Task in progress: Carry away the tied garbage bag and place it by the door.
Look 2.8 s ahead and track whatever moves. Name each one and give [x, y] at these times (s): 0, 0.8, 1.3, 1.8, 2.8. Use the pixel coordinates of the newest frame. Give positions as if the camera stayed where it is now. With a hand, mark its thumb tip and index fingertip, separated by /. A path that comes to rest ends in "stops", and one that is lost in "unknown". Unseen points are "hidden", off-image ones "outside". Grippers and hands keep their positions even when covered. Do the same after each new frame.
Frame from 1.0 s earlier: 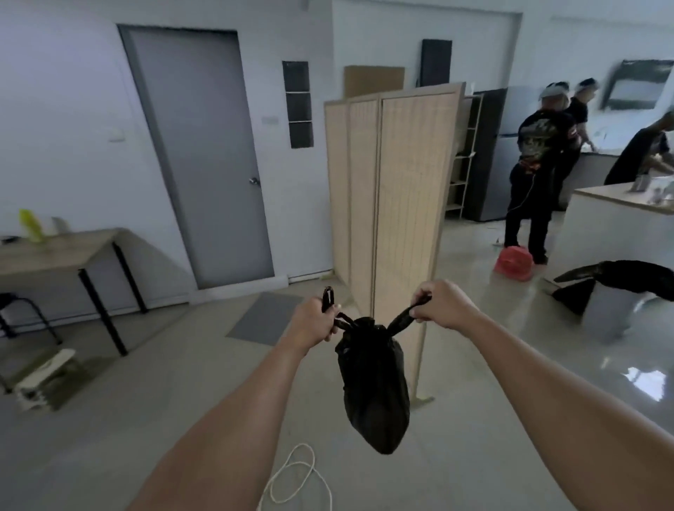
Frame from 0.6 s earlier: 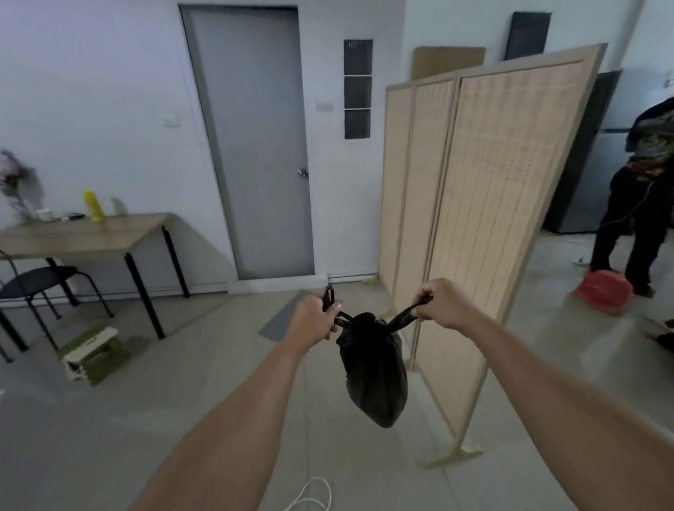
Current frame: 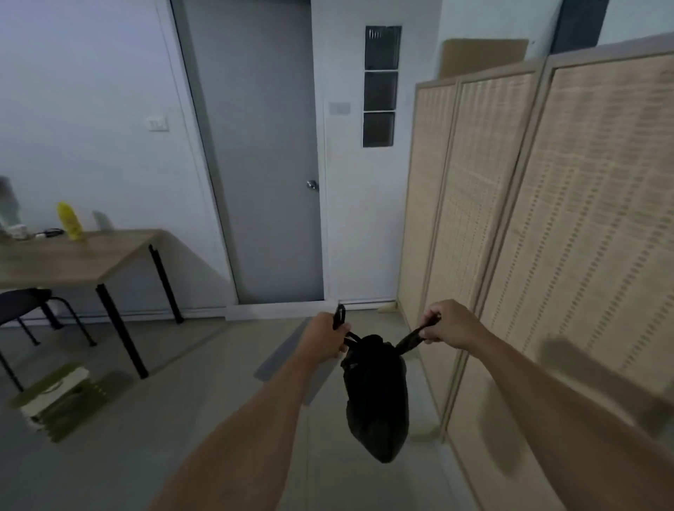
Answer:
tied black garbage bag: [376, 395] [359, 276] [354, 245] [356, 242] [366, 275]
left hand: [344, 324]/[343, 338] [341, 250]/[340, 255] [342, 233]/[340, 235] [345, 241]/[343, 244] [361, 276]/[358, 279]
right hand: [422, 337]/[422, 331] [386, 253]/[386, 249] [376, 233]/[375, 230] [374, 237]/[372, 235] [376, 269]/[377, 270]

